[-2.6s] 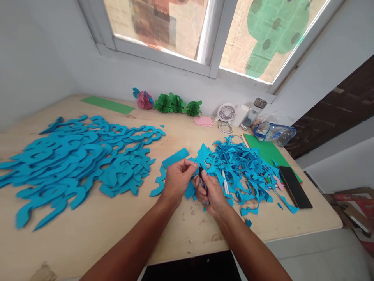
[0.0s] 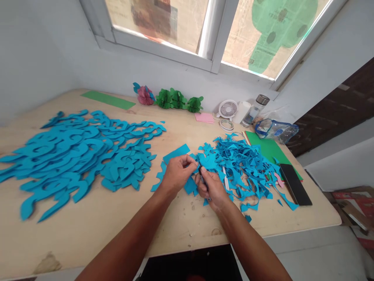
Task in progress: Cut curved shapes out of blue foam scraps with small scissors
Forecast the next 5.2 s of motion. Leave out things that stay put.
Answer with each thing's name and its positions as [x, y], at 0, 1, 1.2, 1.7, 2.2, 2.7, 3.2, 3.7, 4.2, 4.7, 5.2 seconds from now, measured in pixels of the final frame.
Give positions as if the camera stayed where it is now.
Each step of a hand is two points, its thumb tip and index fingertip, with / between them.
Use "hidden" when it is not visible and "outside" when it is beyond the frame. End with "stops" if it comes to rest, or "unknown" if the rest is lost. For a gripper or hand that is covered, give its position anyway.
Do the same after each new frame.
small black scissors: [201, 173] [214, 162] [217, 163] [218, 165] [211, 166] [223, 163] [207, 169] stops
curved blue foam piece: [205, 161] [205, 158] [207, 159] [208, 161] [200, 162] [198, 160] [198, 156] [202, 157] [203, 158] [203, 158] [206, 158]
left hand: [199, 164]/[195, 169] [201, 164]/[198, 165] [204, 166]/[201, 167] [199, 162]/[199, 160] [201, 160]/[196, 163] [201, 163]/[195, 161] [197, 158]/[192, 159] [203, 160]/[201, 170] [203, 162]/[199, 172] [203, 161]/[200, 171] [201, 160]/[200, 165]
right hand: [202, 168]/[197, 181] [214, 162]/[206, 171] [209, 164]/[209, 170] [209, 167]/[213, 173] [201, 170]/[203, 173] [215, 162]/[215, 166] [209, 164]/[200, 175] stops

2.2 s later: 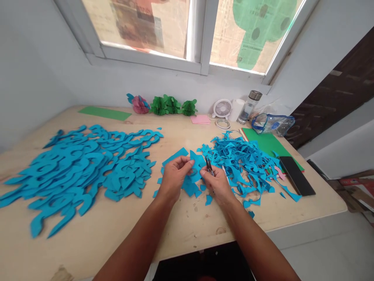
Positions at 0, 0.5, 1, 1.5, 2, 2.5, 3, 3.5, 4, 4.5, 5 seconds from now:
small black scissors: [209, 166] [221, 162] [205, 169] [202, 170] [202, 171] [202, 171] [203, 170] [203, 170] [205, 169] [202, 170] [202, 169]
curved blue foam piece: [198, 163] [195, 162] [194, 158] [198, 159] [199, 159] [200, 159] [202, 159] [204, 159] [205, 157] [201, 157] [202, 157]
left hand: [197, 162]/[193, 165] [198, 165]/[192, 163] [193, 159]/[189, 161] [199, 161]/[198, 171] [200, 163]/[197, 173] [199, 162]/[197, 172] [198, 161]/[198, 166] stops
right hand: [200, 171]/[202, 174] [212, 162]/[213, 165] [206, 165]/[199, 176] [203, 166]/[198, 179] [202, 167]/[199, 179] [203, 166]/[199, 179] [204, 165]/[199, 179] [204, 165]/[199, 179] [206, 164]/[200, 176] [204, 166]/[198, 178] [203, 166]/[199, 180]

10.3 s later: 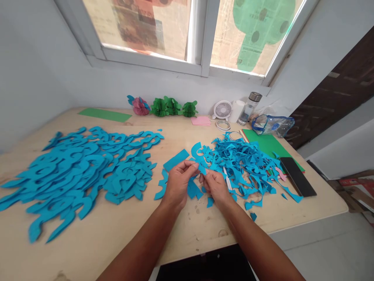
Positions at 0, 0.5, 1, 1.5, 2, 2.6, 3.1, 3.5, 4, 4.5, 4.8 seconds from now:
small black scissors: [205, 178] [204, 178] [204, 177] [210, 174] [216, 170] [216, 171] [210, 170] [211, 169] [216, 166] [212, 174] [211, 175]
curved blue foam piece: [197, 155] [196, 155] [196, 155] [197, 155] [174, 144] [163, 159] stops
rectangular blue foam strip: [192, 190] [192, 190] [192, 190] [192, 190] [192, 190] [192, 190] [202, 188] [198, 174] [197, 165] [196, 158] [194, 159]
left hand: [200, 165]/[197, 168] [202, 165]/[198, 168] [204, 165]/[199, 169] [203, 167]/[199, 169] [179, 157]/[174, 155] [185, 181]/[186, 173] [193, 182]/[187, 181] [192, 170]/[183, 162] [206, 169]/[201, 171] [207, 159]/[202, 164] [205, 159]/[202, 164]

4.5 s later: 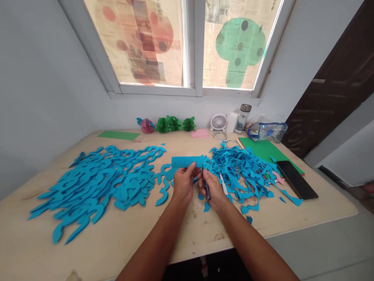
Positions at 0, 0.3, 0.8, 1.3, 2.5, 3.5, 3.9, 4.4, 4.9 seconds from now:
left hand: [198, 164]/[195, 169] [197, 163]/[195, 169] [197, 164]/[196, 172] [197, 164]/[196, 173] [198, 165]/[197, 174] [200, 167]/[198, 180] [200, 168]/[198, 179] stops

